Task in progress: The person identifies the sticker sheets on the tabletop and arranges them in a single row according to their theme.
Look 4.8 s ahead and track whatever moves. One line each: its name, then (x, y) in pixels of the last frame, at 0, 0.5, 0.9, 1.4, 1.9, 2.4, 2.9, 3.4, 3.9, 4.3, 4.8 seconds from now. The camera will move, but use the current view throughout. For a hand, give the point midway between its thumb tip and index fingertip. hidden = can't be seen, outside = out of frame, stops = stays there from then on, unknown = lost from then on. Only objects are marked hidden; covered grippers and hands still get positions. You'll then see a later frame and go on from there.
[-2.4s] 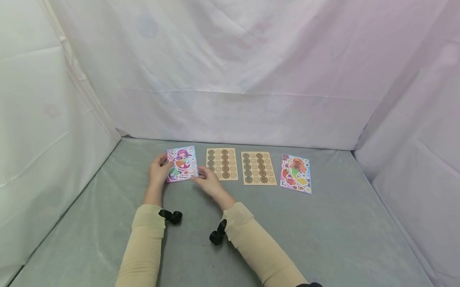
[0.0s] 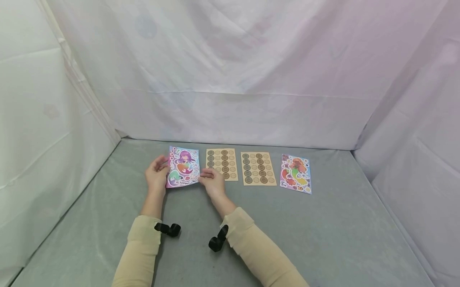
purple-haired mermaid sticker sheet: (183, 167) (185, 167) (185, 166) (187, 171) (187, 176) (186, 182) (185, 187) (183, 192) (179, 200) (177, 204) (175, 208)
left hand: (165, 162) (166, 161) (166, 161) (167, 163) (166, 169) (168, 176) (166, 182) (165, 186) (161, 193) (159, 198) (157, 202)
right hand: (199, 175) (202, 175) (203, 175) (203, 178) (204, 181) (204, 186) (202, 191) (201, 194) (197, 203) (195, 207) (192, 211)

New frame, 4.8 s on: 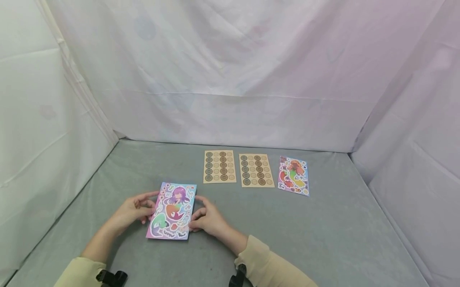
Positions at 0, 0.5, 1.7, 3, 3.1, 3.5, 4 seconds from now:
left hand: (155, 203) (155, 206) (155, 206) (159, 199) (160, 197) (166, 191) (171, 185)
right hand: (190, 213) (189, 214) (188, 215) (195, 208) (196, 207) (200, 201) (206, 194)

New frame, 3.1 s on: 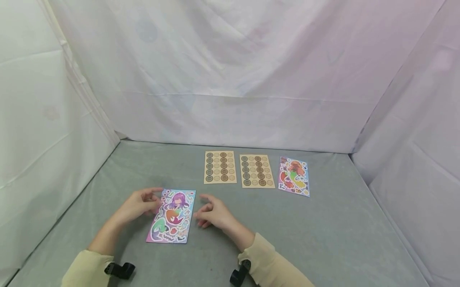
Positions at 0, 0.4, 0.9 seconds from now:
left hand: (161, 197) (166, 192) (172, 185)
right hand: (196, 207) (201, 201) (207, 195)

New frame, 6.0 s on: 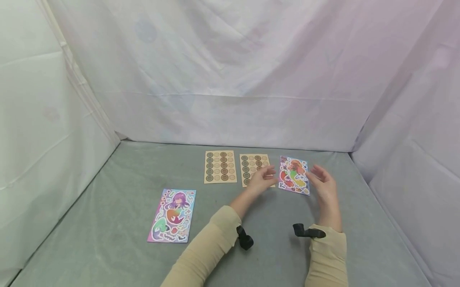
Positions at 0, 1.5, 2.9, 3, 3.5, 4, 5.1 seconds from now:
right hand: (312, 169) (316, 178) stops

